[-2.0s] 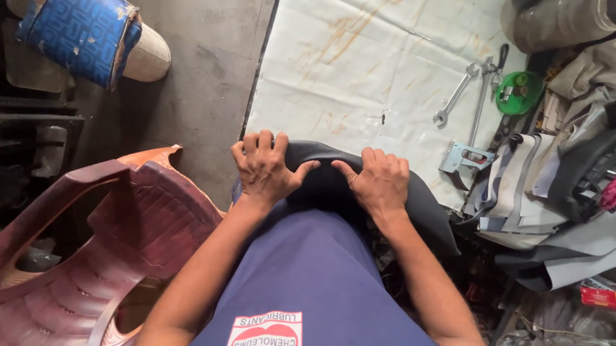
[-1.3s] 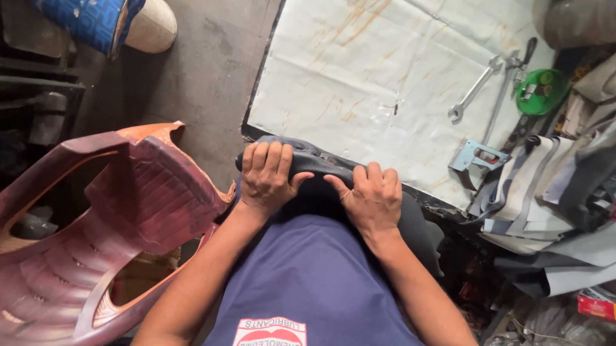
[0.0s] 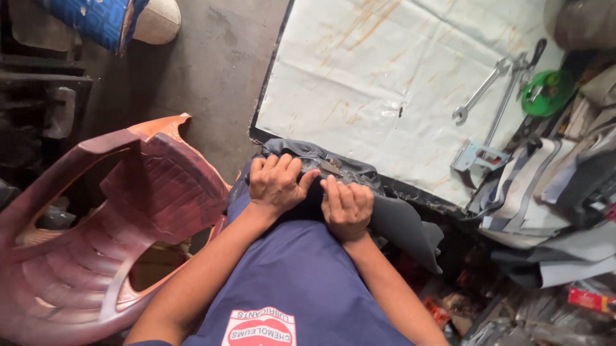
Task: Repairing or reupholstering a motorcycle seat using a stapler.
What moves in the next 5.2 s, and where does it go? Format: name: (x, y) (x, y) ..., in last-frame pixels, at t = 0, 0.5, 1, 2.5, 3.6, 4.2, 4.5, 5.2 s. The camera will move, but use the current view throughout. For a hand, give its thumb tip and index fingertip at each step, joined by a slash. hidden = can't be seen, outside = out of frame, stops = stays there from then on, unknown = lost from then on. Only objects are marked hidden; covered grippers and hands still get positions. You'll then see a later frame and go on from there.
black motorcycle seat: (327, 185) (335, 174) (340, 177) (348, 203) (338, 174) (345, 168) (344, 159) (320, 141)
metal staple gun with red handle: (477, 160) (477, 160) (477, 160) (477, 160) (477, 160) (477, 160) (495, 151) (329, 196)
left hand: (319, 169)/(294, 175) (320, 168)/(294, 175) (318, 167)/(298, 175) (338, 182)/(309, 172) (321, 190)/(307, 182) (298, 206)/(298, 206) (292, 205)/(293, 201) (292, 202)/(287, 197)
right hand: (324, 180)/(332, 175) (318, 186)/(330, 171) (328, 166)/(333, 172) (335, 192)/(352, 170) (321, 201)/(352, 195) (465, 183)/(476, 182) (463, 169)/(502, 146) (340, 212)/(336, 210)

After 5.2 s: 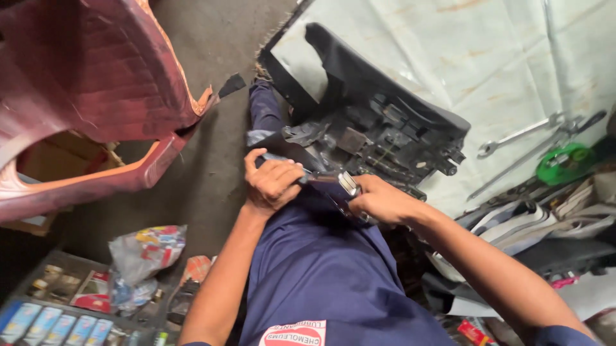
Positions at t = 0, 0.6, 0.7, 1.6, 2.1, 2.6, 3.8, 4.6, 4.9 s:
black motorcycle seat: (364, 130) (335, 110) (335, 119) (412, 149) (333, 44) (379, 110) (395, 102) (412, 107) (410, 106)
metal staple gun with red handle: (345, 189) (278, 160) (274, 158) (484, 217) (477, 210) stops
left hand: (300, 178)/(299, 172) (277, 170)/(272, 149) (278, 168)/(273, 153) (356, 168)/(327, 156) (267, 105)/(264, 122) (335, 156)/(300, 121) (349, 149)/(312, 133) (349, 139)/(324, 129) (349, 138)/(324, 130)
right hand: (351, 212)/(342, 205) (313, 188)/(319, 191) (305, 187)/(314, 190) (442, 193)/(459, 195) (389, 132)/(363, 131) (375, 193)/(379, 178) (354, 176)/(352, 145) (365, 154)/(350, 136) (367, 148)/(352, 136)

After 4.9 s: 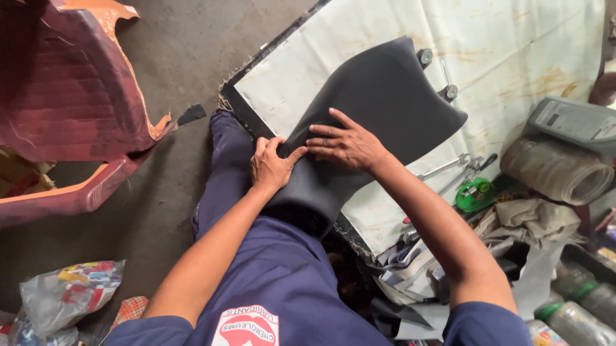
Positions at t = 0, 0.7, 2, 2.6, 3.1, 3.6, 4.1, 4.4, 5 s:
black motorcycle seat: (358, 125) (347, 137) (349, 172) (350, 156) (342, 159) (336, 150) (344, 139) (344, 138) (343, 148)
left hand: (305, 149)/(282, 141) (306, 145)/(284, 160) (346, 173)/(313, 167) (338, 158)/(343, 143) (355, 172)/(352, 149) (356, 163)/(350, 146) (358, 162)/(352, 145) (358, 161)/(352, 148) (364, 159)/(355, 145)
right hand: (321, 159)/(308, 147) (308, 151)/(315, 101) (351, 176)/(392, 160) (346, 163)/(390, 149) (354, 149)/(386, 152) (365, 162)/(392, 142) (376, 171)/(381, 149) (373, 151)/(382, 141) (372, 166)/(380, 141)

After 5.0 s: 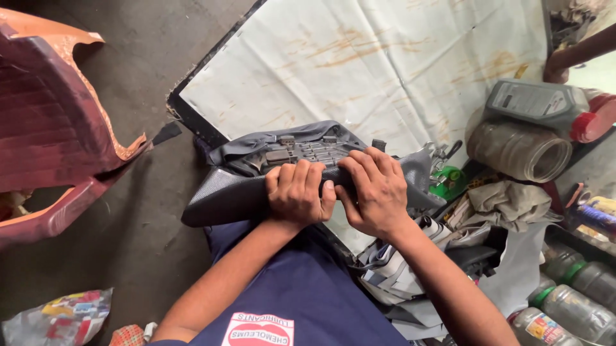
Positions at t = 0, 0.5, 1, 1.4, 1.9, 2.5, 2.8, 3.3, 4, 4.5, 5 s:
black motorcycle seat: (306, 171) (303, 165) (315, 195) (322, 199) (335, 200) (327, 207) (333, 205) (325, 216) (334, 185) (301, 150) (298, 153)
left hand: (330, 180)/(319, 166) (326, 171)/(318, 163) (323, 174)/(308, 177) (320, 173)/(305, 176) (321, 221)/(316, 186) (326, 211)/(307, 179) (322, 217)/(306, 182) (306, 220)/(302, 200) (291, 239)/(313, 218) (276, 211)/(289, 199) (271, 215)/(291, 202)
right hand: (339, 187)/(343, 160) (332, 167)/(340, 159) (326, 200)/(328, 184) (321, 195)/(329, 174) (323, 177)/(334, 176) (321, 187)/(330, 188) (320, 184)/(330, 188) (317, 197)/(328, 201) (322, 217)/(332, 219) (301, 214)/(298, 205) (297, 210)/(299, 206)

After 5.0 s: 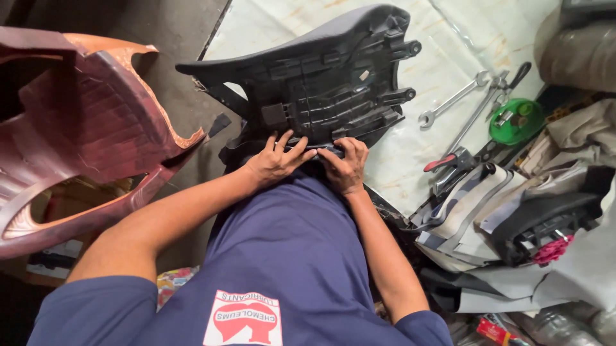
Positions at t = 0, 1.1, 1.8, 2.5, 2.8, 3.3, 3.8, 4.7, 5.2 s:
black motorcycle seat: (313, 94) (312, 87) (310, 93) (311, 86) (325, 81) (298, 62) (304, 74) (309, 92) (309, 96)
metal staple gun with red handle: (450, 168) (461, 177) (322, 149) (353, 173) (409, 173) (416, 173) stops
left hand: (298, 164)/(315, 149) (301, 158)/(316, 143) (302, 156)/(306, 138) (310, 152)/(319, 136) (312, 160)/(342, 133) (244, 96)/(255, 79) (299, 127)/(257, 78) (338, 36)/outside outside
right hand: (321, 155)/(321, 149) (454, 164)/(454, 166) (329, 166)/(336, 162) (354, 199)/(359, 188) (400, 176)/(424, 174) (336, 136)/(330, 130) (298, 150)/(332, 138) (323, 170)/(316, 144) (278, 119)/(274, 80)

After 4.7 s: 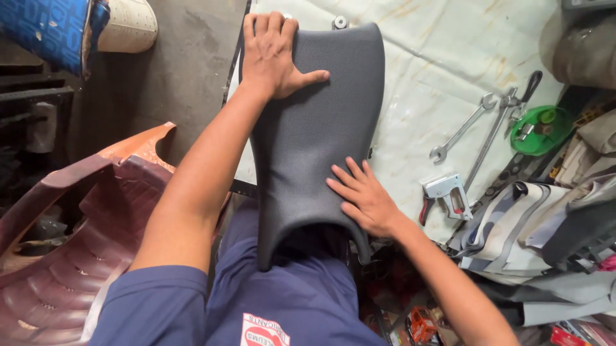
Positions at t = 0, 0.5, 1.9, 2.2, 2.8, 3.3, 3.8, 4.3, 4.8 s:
black motorcycle seat: (313, 135) (314, 137) (321, 111) (316, 106) (316, 107) (310, 100) (319, 114) (316, 110) (311, 115)
left hand: (329, 76)/(287, 21) (267, 48)/(234, 22) (297, 135)/(260, 126) (288, 117)/(252, 96) (278, 105)/(261, 105) (264, 101)/(239, 88) (319, 147)/(324, 113) (318, 131)/(318, 93) (312, 106)/(310, 69)
right hand: (342, 206)/(330, 181) (289, 165)/(278, 129) (302, 170)/(299, 142) (298, 151)/(295, 124) (280, 109)/(282, 66) (265, 98)/(264, 46) (272, 78)/(270, 42) (325, 205)/(321, 173) (300, 146)/(302, 106)

